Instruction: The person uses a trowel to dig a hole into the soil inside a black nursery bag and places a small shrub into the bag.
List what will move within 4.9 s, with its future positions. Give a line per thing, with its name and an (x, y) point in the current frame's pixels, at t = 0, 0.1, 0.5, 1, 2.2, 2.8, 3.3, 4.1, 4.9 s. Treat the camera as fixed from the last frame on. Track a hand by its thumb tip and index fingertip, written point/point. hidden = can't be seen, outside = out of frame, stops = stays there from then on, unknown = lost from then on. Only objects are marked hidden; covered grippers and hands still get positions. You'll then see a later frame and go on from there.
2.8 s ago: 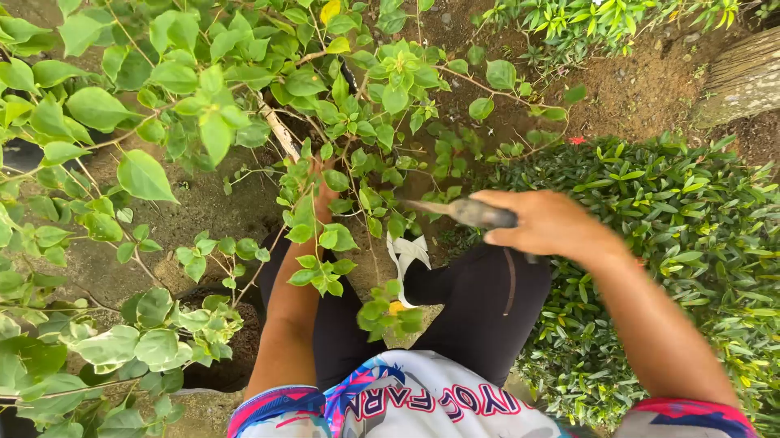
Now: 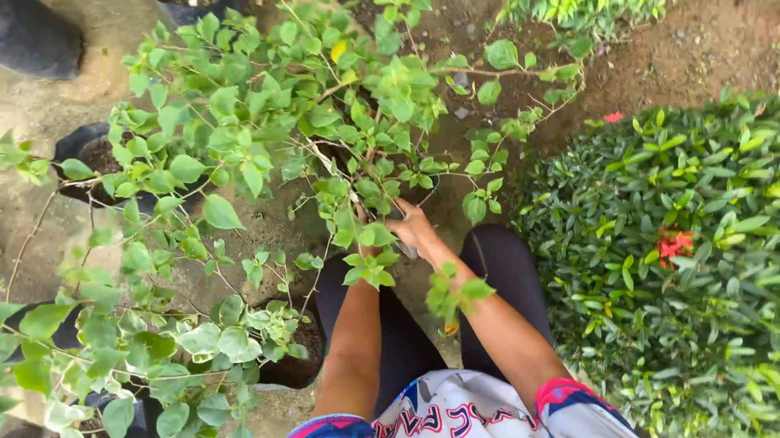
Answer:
metal trowel with dark handle: (402, 229) (403, 228) (404, 213) (424, 225) (427, 210) (434, 219) (430, 225) (434, 223) (441, 176)
right hand: (382, 223)/(385, 195) (394, 235)/(394, 205) (397, 226)/(395, 194) (436, 252)/(432, 211) (437, 233)/(430, 194) (439, 248)/(440, 204) (438, 250)/(438, 210) (434, 253)/(443, 216) (459, 264)/(466, 179)

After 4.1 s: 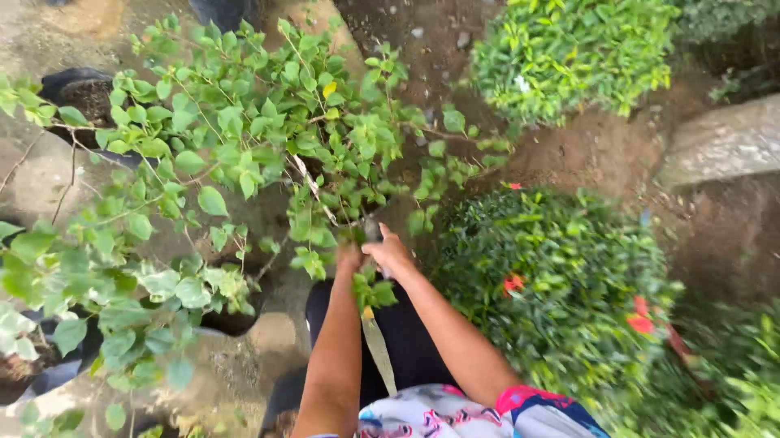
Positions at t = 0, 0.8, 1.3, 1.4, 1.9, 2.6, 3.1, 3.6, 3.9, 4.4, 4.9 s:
metal trowel with dark handle: (372, 229) (365, 227) (399, 82) (414, 49) outside outside outside outside outside outside outside
left hand: (360, 236)/(355, 230) (348, 214)/(369, 209) (373, 100)/(393, 93) (390, 70)/(406, 62) outside outside outside outside outside outside outside
right hand: (366, 252)/(380, 225) (359, 272)/(380, 226) (407, 99)/(400, 88) (425, 62)/(419, 51) outside outside outside outside outside outside outside

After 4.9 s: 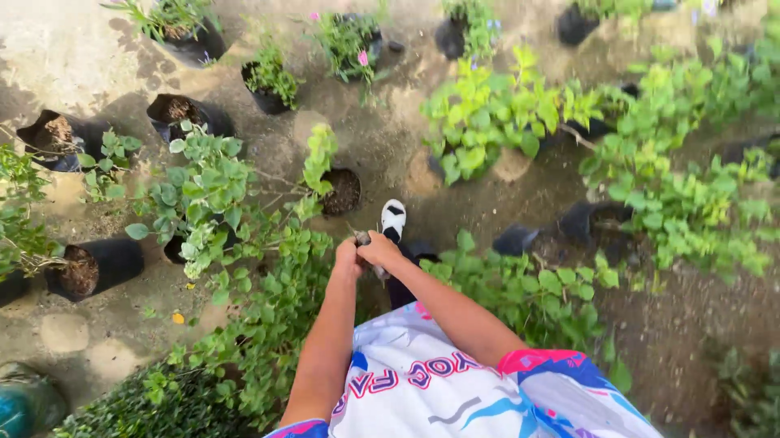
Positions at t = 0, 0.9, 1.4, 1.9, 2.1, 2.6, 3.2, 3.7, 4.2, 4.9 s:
metal trowel with dark handle: (362, 238) (335, 185) (338, 147) (339, 153) (335, 150) (339, 135) (342, 163) (347, 159) (353, 159) (354, 151)
left hand: (358, 233)/(365, 232) (331, 185)/(339, 182) (333, 158)/(340, 149) (347, 163)/(350, 153) (346, 156)/(346, 147) (350, 135)/(344, 129) (357, 189)/(360, 198) (341, 202)/(349, 200) (345, 201)/(353, 200) (367, 186)/(370, 190)
right hand: (361, 247)/(368, 238) (337, 196)/(342, 189) (342, 153)/(342, 145) (347, 152)/(339, 148) (344, 144)/(337, 146) (345, 121)/(340, 126) (341, 141)/(340, 159) (356, 135)/(340, 153) (356, 134)/(348, 154) (359, 128)/(345, 146)

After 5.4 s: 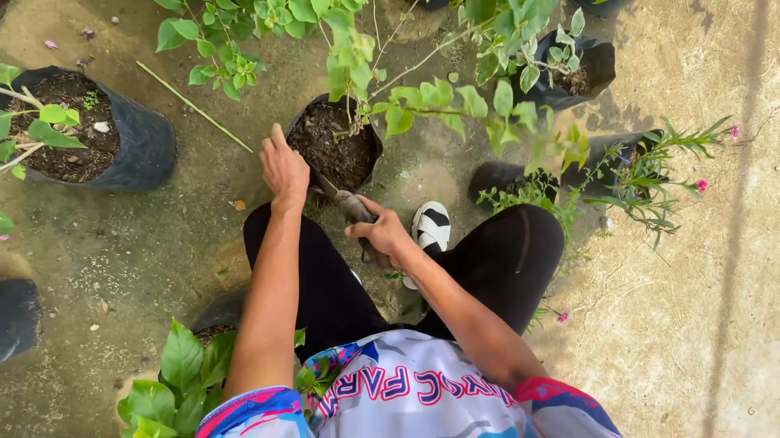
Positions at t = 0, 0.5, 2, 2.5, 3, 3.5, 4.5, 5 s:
metal trowel with dark handle: (342, 200) (389, 207) (380, 201) (366, 208) (363, 211) (338, 196) (350, 206) (349, 199)
left hand: (296, 158)/(277, 133) (328, 156)/(308, 118) (338, 191)/(323, 148) (296, 166)/(301, 148) (294, 177)/(289, 148) (291, 175)/(285, 147) (295, 176)/(287, 148) (298, 177)/(292, 148)
right hand: (352, 236)/(354, 203) (399, 240)/(398, 229) (383, 233)/(393, 200) (390, 233)/(364, 213) (403, 251)/(374, 213) (355, 236)/(351, 191) (346, 246)/(361, 213) (375, 245)/(364, 194)

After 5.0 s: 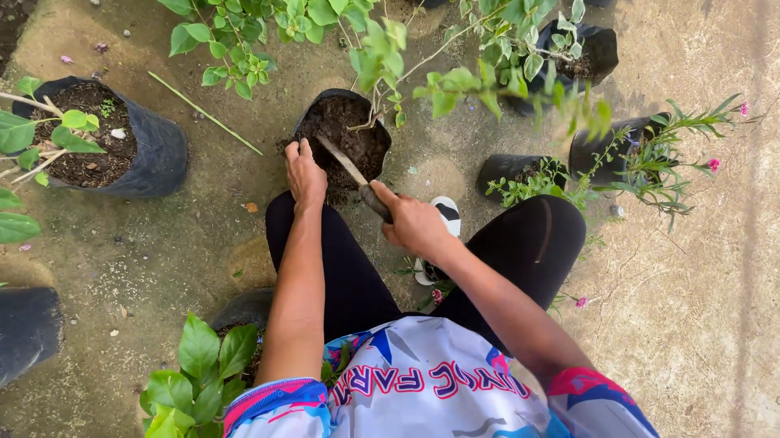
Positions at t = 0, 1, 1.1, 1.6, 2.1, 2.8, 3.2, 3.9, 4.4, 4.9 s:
metal trowel with dark handle: (362, 184) (395, 177) (389, 180) (405, 171) (403, 161) (395, 198) (396, 195) (380, 193) (331, 183) (366, 191)
left hand: (309, 168)/(302, 139) (369, 198)/(352, 182) (361, 191)/(355, 180) (363, 183)/(355, 177) (345, 184)/(346, 182) (342, 191)/(347, 195) (329, 186)/(331, 187) (310, 161)/(282, 146) (300, 166)/(300, 171) (304, 152)/(300, 159)
right hand: (389, 228)/(377, 178) (414, 214)/(396, 185) (402, 211)/(383, 184) (425, 199)/(414, 188) (431, 181)/(402, 157) (424, 228)/(408, 208) (435, 211)/(398, 191) (413, 231)/(400, 190) (348, 216)/(343, 181) (374, 207)/(371, 197)

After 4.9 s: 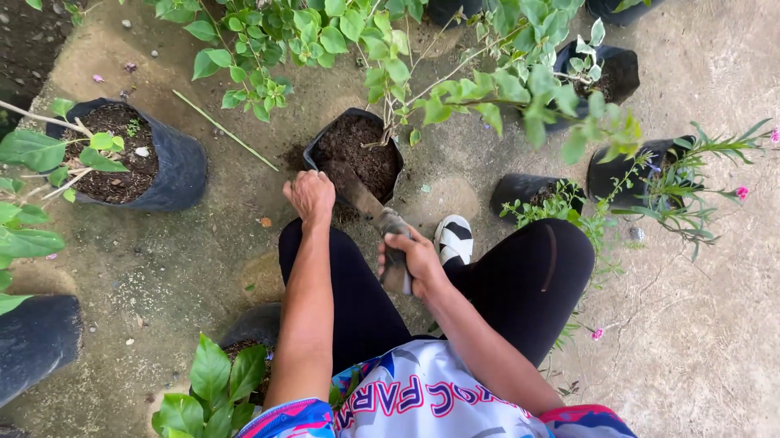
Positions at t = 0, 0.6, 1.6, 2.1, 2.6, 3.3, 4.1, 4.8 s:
metal trowel with dark handle: (380, 215) (377, 201) (398, 202) (409, 191) (406, 187) (384, 200) (155, 181) (188, 146)
left hand: (320, 172)/(316, 178) (340, 186)/(300, 177) (330, 142)/(310, 145) (316, 136)/(307, 132) (322, 142)/(303, 135) (301, 146)/(289, 144) (150, 188)/(137, 197) (158, 197)/(158, 201)
right hand: (388, 232)/(385, 221) (395, 244)/(398, 197) (420, 239)/(405, 199) (414, 228)/(424, 196) (407, 228)/(423, 191) (413, 232)/(404, 184) (208, 183)/(167, 172) (213, 161)/(182, 131)

